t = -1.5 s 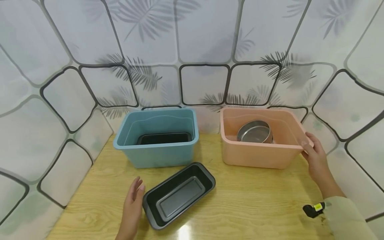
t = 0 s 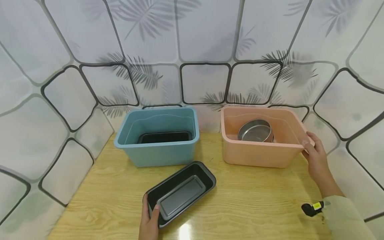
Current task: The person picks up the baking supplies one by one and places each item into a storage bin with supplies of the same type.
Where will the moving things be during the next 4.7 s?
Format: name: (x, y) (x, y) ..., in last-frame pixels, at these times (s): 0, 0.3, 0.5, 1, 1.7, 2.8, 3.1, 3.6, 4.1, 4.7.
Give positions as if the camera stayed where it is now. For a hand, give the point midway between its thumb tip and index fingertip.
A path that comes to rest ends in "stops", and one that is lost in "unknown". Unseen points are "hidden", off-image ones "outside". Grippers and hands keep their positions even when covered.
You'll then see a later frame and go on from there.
black rectangular loaf pan: (179, 194) (180, 194) (180, 194) (178, 194) (172, 185) (158, 140) (158, 131) (159, 126) (160, 130) (162, 132)
left hand: (151, 197) (150, 198) (148, 197) (146, 195) (137, 186) (122, 136) (123, 125) (130, 117) (137, 116) (143, 119)

